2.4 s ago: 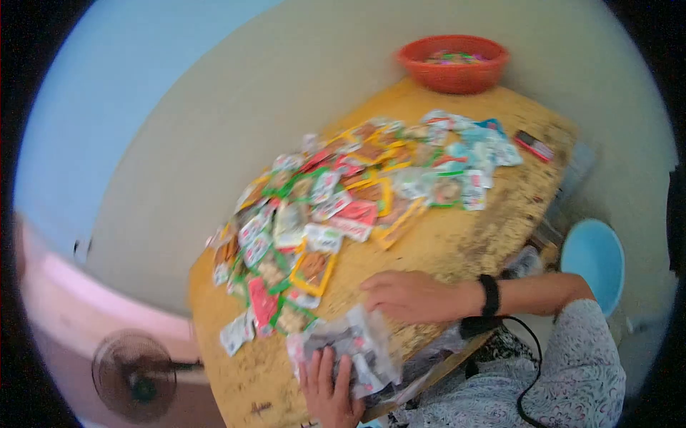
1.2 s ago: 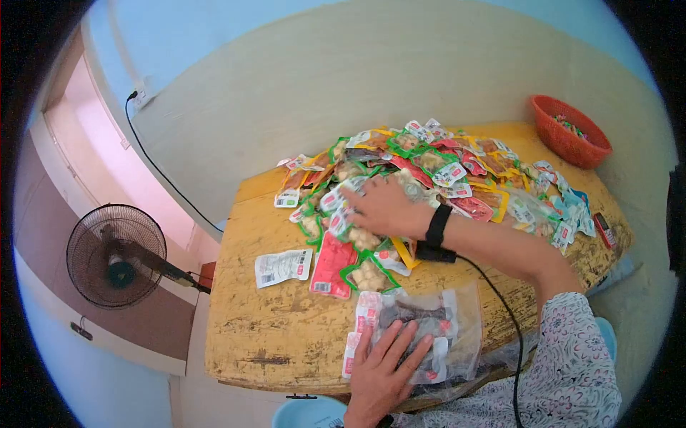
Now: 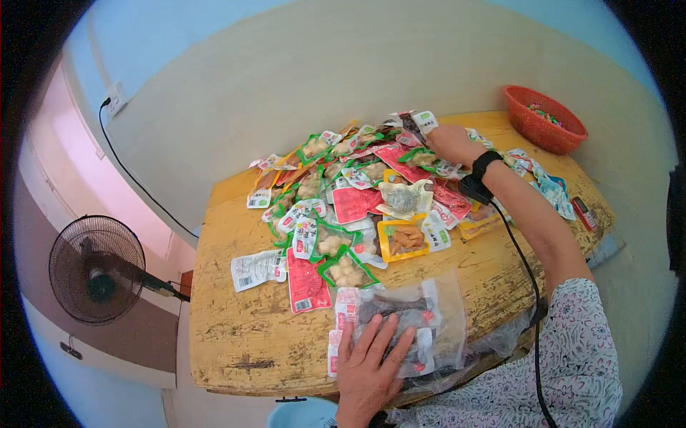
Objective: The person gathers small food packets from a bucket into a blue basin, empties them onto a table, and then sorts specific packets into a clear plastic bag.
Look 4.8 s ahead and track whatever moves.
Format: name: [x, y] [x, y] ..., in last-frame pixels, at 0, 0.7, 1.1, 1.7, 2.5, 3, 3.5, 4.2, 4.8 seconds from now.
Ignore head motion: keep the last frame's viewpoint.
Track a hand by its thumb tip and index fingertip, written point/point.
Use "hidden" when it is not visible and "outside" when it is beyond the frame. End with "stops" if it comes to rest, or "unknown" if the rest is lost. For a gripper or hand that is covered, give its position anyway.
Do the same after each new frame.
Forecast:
clear zip bag filled with dark meat packets: [397, 326] [397, 326] [397, 326] [397, 326] [370, 314] [376, 293] [381, 286] [389, 285] [394, 296]
vacuum-packed dark drumstick: [409, 125] [441, 152] [483, 215] [503, 213] hidden hidden hidden hidden hidden
left hand: [398, 372]/[412, 333] [396, 376]/[412, 332] [397, 370]/[410, 331] [401, 368]/[411, 329] [361, 350]/[357, 318] [365, 333]/[342, 302] [358, 320]/[340, 287] [323, 302]/[309, 282] [321, 305]/[313, 297]
right hand: [433, 144]/[437, 144] [465, 146]/[462, 145] [511, 203]/[504, 209] [511, 224]/[505, 196] [452, 268]/[439, 253] [425, 249]/[424, 242] [450, 237]/[441, 238] [458, 216]/[453, 213] [460, 237]/[449, 216]

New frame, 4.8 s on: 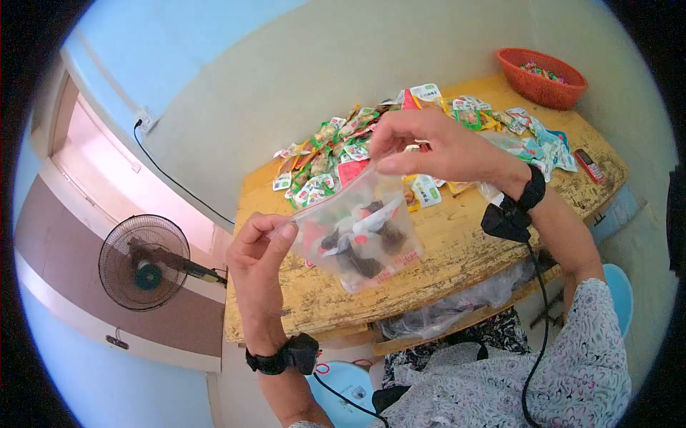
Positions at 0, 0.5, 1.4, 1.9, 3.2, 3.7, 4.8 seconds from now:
clear zip bag filled with dark meat packets: [359, 230] [358, 246] [353, 228] [379, 235] [370, 223] [373, 219] [402, 243]
left hand: [291, 227]/[288, 224] [295, 232]/[291, 229] [278, 237]/[273, 233] [350, 194]/[338, 175] [283, 229]/[283, 219] [307, 228]/[318, 219] [386, 253]/[380, 212]
right hand: [383, 171]/[377, 158] [329, 217]/[336, 198] [381, 168]/[385, 164] [386, 175]/[385, 171] [404, 162]/[404, 164] [411, 160]/[413, 161] [416, 208]/[406, 220]

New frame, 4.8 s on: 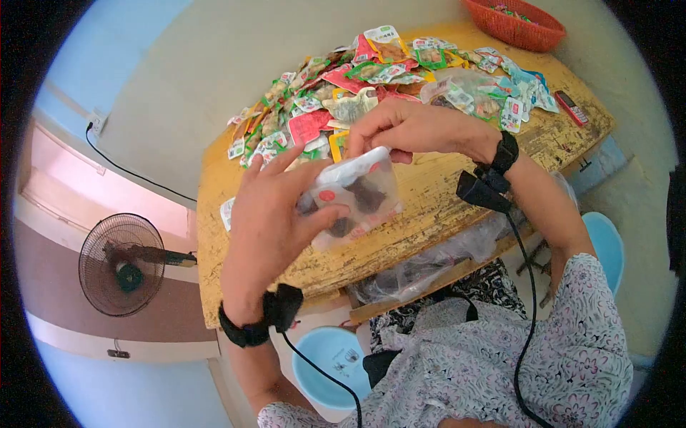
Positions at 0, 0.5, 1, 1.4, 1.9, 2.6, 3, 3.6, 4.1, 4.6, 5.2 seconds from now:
clear zip bag filled with dark meat packets: [352, 198] [270, 267] [287, 388] [321, 389] [324, 389] [328, 385] stops
clear plastic zip bag: hidden hidden hidden hidden hidden [422, 265] [422, 265] [362, 248] [357, 254] [348, 261] [372, 256]
left hand: [338, 211]/[325, 164] [242, 263]/[238, 252] [282, 396]/[283, 397] [319, 395]/[323, 397] [321, 396]/[316, 404] [301, 336]/[288, 325] [423, 299]/[405, 279] [324, 268]/[335, 259] [264, 273]/[276, 256] [242, 290]/[258, 271] [313, 291]/[298, 260]
right hand: [369, 154]/[359, 170] [419, 150]/[405, 148] [429, 191]/[419, 189] [440, 178]/[430, 170] [443, 173]/[434, 165] [456, 204]/[441, 200] [472, 254]/[467, 241] [471, 259]/[465, 224] [432, 244]/[425, 238] [419, 239]/[402, 220] [391, 226]/[372, 217]

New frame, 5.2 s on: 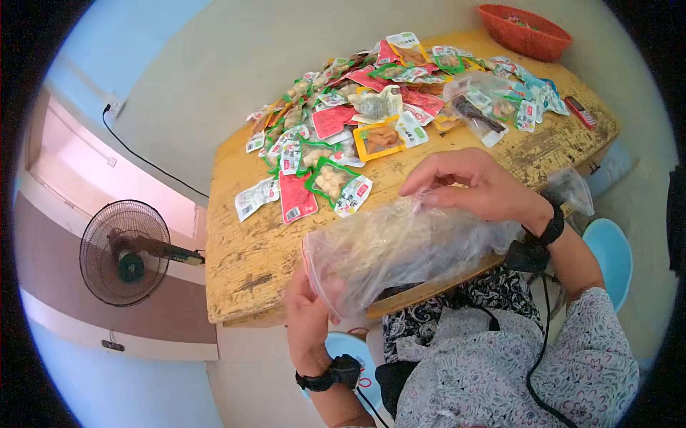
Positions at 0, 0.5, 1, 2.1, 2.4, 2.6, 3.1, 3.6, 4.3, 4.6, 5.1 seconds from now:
clear plastic zip bag: [391, 251] [254, 295] [239, 248] [355, 204] [358, 210] [348, 213] [347, 210] [352, 209] [335, 230] [337, 246] [329, 245]
vacuum-packed dark drumstick: [475, 114] [475, 114] [475, 114] [453, 164] [441, 192] [440, 199] [439, 199] [428, 189] [331, 238] [334, 263] [321, 261]
left hand: [337, 276]/[321, 245] [229, 326]/[212, 310] [245, 266]/[243, 262] [382, 188]/[381, 184] [369, 189]/[375, 182] [381, 196]/[383, 188] [413, 212]/[405, 204] [404, 212]/[397, 200] [405, 218]/[397, 185] [381, 212]/[375, 193] [368, 213]/[337, 174]
right hand: [426, 202]/[406, 193] [418, 200]/[406, 185] [496, 126]/[505, 115] [505, 203]/[509, 195] [493, 219]/[502, 216] [492, 221]/[496, 217] [490, 216]/[474, 171] [476, 192]/[460, 157] [406, 223]/[397, 211] [403, 235]/[398, 226] [413, 228]/[391, 227]

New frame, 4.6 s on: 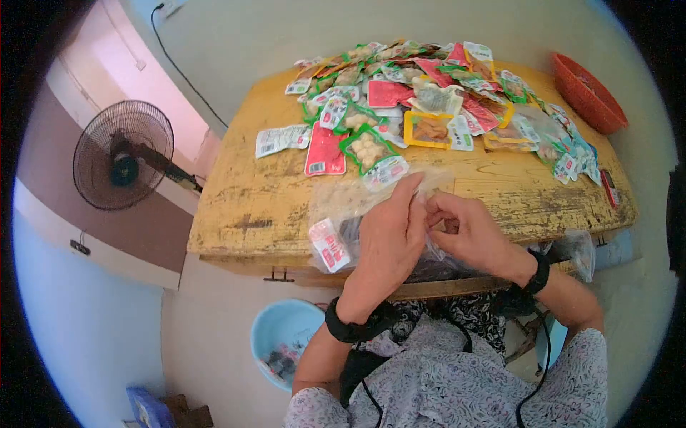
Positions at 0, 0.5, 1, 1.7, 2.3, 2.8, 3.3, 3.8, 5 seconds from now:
clear plastic zip bag: [354, 216] [346, 212] [382, 204] [377, 199] [377, 199] [377, 199] [377, 199] [377, 199] [420, 219]
vacuum-packed dark drumstick: [349, 231] [337, 225] [364, 209] [357, 209] [357, 209] [357, 209] [357, 209] [357, 209] [383, 212]
vacuum-packed dark drumstick: hidden hidden hidden [436, 47] [435, 47] [476, 97] [478, 261] [456, 227] [449, 213]
left hand: [420, 197]/[420, 177] [413, 193]/[398, 142] [384, 219]/[381, 196] [386, 209]/[381, 195] [387, 211]/[380, 195] [379, 222]/[381, 200] [490, 256]/[479, 219] [453, 209]/[441, 198] [467, 245]/[481, 232]
right hand: [428, 228]/[426, 218] [439, 225]/[418, 217] [457, 213]/[436, 210] [449, 46]/[443, 40] [446, 54]/[448, 56] [529, 83]/[517, 88] [524, 228]/[510, 215] [515, 262]/[515, 242] [510, 210]/[502, 211]

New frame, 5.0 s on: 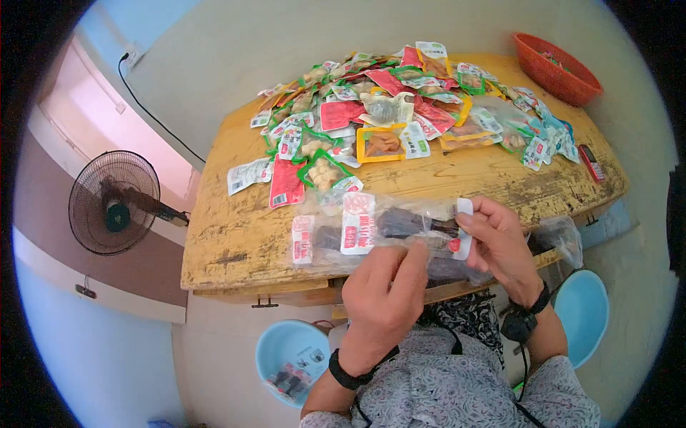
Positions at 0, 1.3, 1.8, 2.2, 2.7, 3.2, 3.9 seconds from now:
clear plastic zip bag: [370, 238] [363, 222] [361, 218] stops
vacuum-packed dark drumstick: [327, 239] [347, 236] [356, 242] [358, 236] stops
vacuum-packed dark drumstick: [405, 225] [354, 201] [352, 203] stops
left hand: [413, 259]/[421, 245] [324, 255]/[302, 214] [377, 250]/[354, 207] [377, 244]/[359, 205] [376, 246]/[359, 204] [370, 250]/[354, 206] [367, 251]/[348, 205]
right hand: [462, 214]/[456, 217] [391, 197]/[393, 189] [392, 192]/[397, 186] [401, 85]/[405, 83] [430, 104]/[427, 85] [473, 99]/[471, 88] [317, 91]/[331, 82]

